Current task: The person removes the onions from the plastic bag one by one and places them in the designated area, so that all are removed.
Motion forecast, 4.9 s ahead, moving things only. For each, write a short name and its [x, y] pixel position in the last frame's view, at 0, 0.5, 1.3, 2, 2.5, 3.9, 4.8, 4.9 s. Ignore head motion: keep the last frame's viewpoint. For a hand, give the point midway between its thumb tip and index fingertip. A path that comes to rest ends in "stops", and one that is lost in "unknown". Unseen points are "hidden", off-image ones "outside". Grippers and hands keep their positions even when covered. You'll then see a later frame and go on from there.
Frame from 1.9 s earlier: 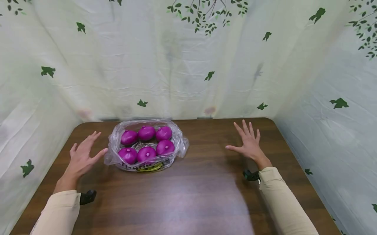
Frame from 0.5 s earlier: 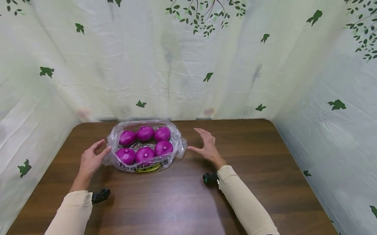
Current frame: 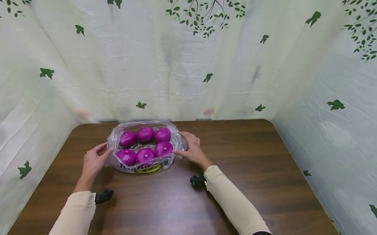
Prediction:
purple onion: [164, 149] [164, 149] [164, 149] [164, 150] [163, 150] [168, 145] [183, 140] [185, 139]
right hand: [171, 142] [162, 145] [157, 147] [157, 148] [157, 149] [162, 145] [176, 139] [178, 138]

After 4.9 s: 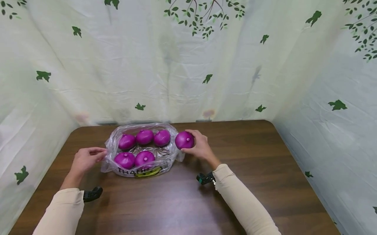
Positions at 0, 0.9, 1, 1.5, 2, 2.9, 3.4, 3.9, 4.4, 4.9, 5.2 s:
purple onion: [184, 141] [194, 136] [195, 136] [199, 138] [202, 138] [204, 140] stops
right hand: [178, 140] [188, 135] [188, 136] [193, 137] [195, 137] [198, 139] [199, 139] [199, 139] [200, 136] [199, 131] [194, 131]

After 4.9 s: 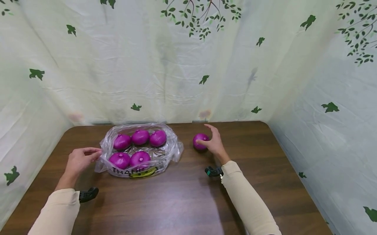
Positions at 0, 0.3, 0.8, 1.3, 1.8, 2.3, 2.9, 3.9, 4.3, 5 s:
right hand: [195, 132] [190, 131] [180, 132] [169, 136] [158, 139] [148, 143] [138, 150] [132, 159] [132, 160] [136, 157]

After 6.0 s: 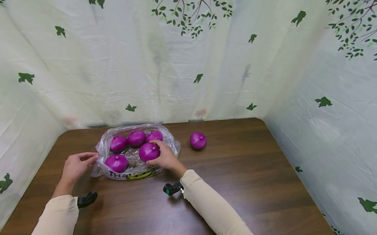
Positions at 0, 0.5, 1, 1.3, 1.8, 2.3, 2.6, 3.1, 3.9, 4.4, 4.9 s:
purple onion: [149, 152] [157, 149] [167, 145] [172, 140] [181, 138] [190, 132] [194, 132] [202, 130] [210, 130] [213, 130] [215, 133]
right hand: [143, 152] [151, 148] [161, 144] [166, 140] [175, 138] [184, 132] [188, 131] [196, 130] [204, 129] [206, 130] [208, 133]

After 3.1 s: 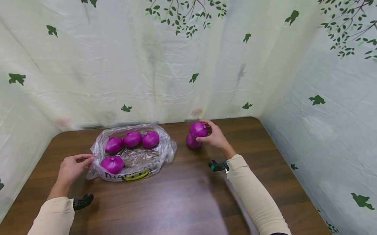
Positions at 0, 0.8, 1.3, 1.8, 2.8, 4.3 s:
purple onion: [199, 130] [206, 129] [209, 130] [211, 133] [212, 139] [210, 139]
right hand: [192, 130] [200, 129] [203, 130] [204, 132] [205, 137] [205, 136]

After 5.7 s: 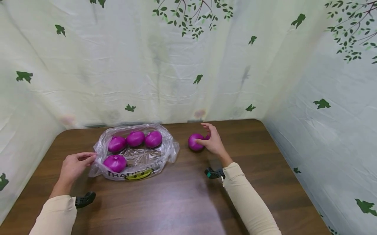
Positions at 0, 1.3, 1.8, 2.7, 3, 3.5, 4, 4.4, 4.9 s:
right hand: [193, 132] [160, 138] [151, 142] [124, 150] [117, 153] [112, 158] [110, 161] stops

